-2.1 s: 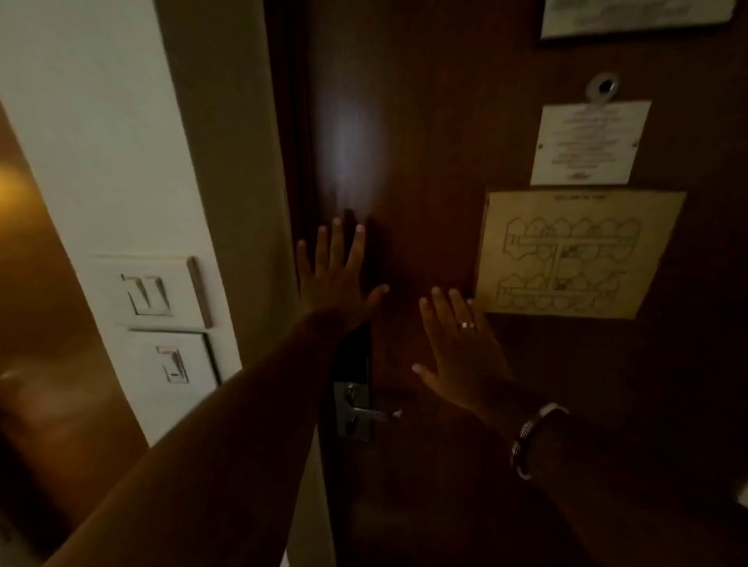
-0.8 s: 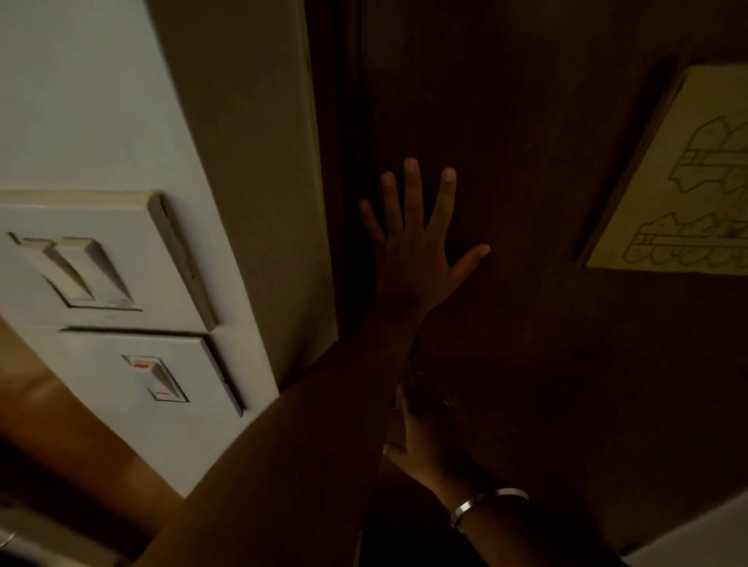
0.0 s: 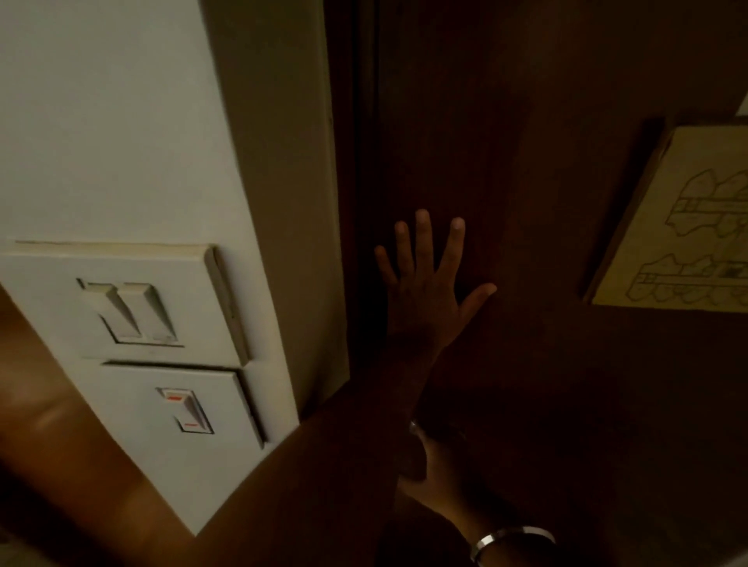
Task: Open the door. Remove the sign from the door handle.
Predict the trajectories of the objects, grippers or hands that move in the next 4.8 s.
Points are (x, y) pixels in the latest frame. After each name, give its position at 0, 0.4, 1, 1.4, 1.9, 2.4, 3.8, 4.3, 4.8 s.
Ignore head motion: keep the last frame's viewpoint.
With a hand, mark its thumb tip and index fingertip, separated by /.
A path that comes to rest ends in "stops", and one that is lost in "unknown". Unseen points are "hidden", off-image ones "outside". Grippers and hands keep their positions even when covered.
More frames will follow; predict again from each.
dark brown wooden door: (543, 316) (561, 341) (637, 396) outside outside hidden hidden hidden hidden
left hand: (489, 282)/(446, 220) (497, 306)/(456, 236) (446, 477)/(468, 404) outside unknown
right hand: (389, 468)/(407, 414) (400, 504)/(414, 446) outside outside unknown

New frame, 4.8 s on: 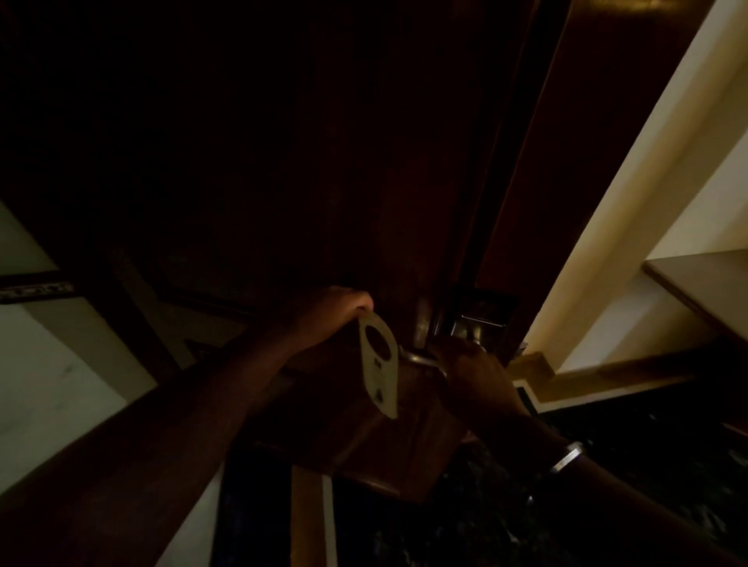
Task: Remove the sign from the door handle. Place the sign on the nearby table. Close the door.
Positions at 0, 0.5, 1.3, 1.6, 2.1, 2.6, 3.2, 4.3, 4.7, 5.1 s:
dark brown wooden door: (356, 222) (345, 223) (367, 275) (367, 275) (367, 275) (367, 275) (367, 275) (321, 313) (213, 360) outside
white door hanger sign: (379, 366) (356, 396) (541, 442) (566, 375) (480, 345) (460, 378) (460, 378) hidden hidden hidden
left hand: (367, 316)/(363, 318) (329, 357)/(333, 352) (538, 400)/(538, 399) (572, 375)/(546, 364) (487, 340)/(489, 336) (453, 366)/(445, 363) (498, 288)/(476, 279) (522, 343)/(485, 293) (480, 468)/(414, 415) outside
right hand: (432, 371)/(423, 342) (437, 365)/(426, 350) (560, 416)/(565, 426) (599, 341)/(601, 352) (502, 327)/(502, 325) (472, 352)/(472, 349) (499, 283)/(480, 265) (577, 460)/(518, 366) (505, 558)/(475, 523) outside

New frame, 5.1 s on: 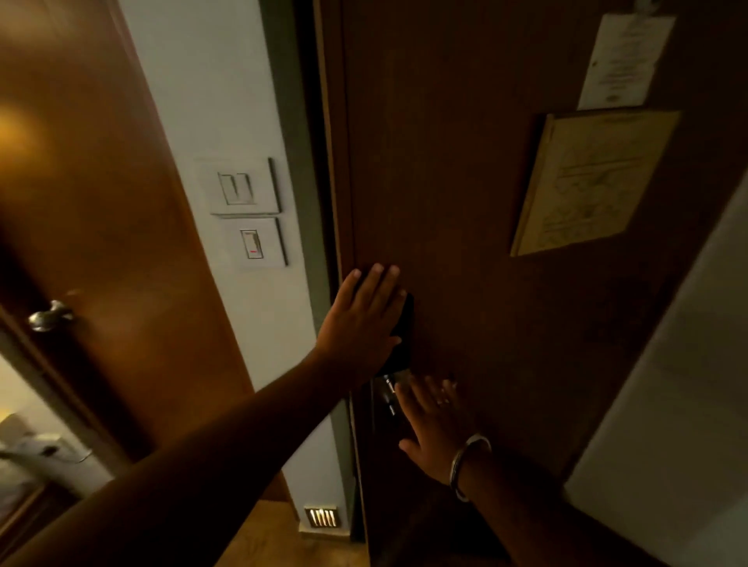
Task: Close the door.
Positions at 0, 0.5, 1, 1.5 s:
dark brown wooden door: (491, 275) (465, 262) (463, 253) (458, 249)
left hand: (400, 333)/(401, 280) (374, 286)/(371, 249) (382, 263)/(366, 229) (382, 259)/(365, 228)
right hand: (398, 437)/(399, 375) (365, 361)/(365, 323) (366, 328)/(362, 292) (369, 318)/(362, 285)

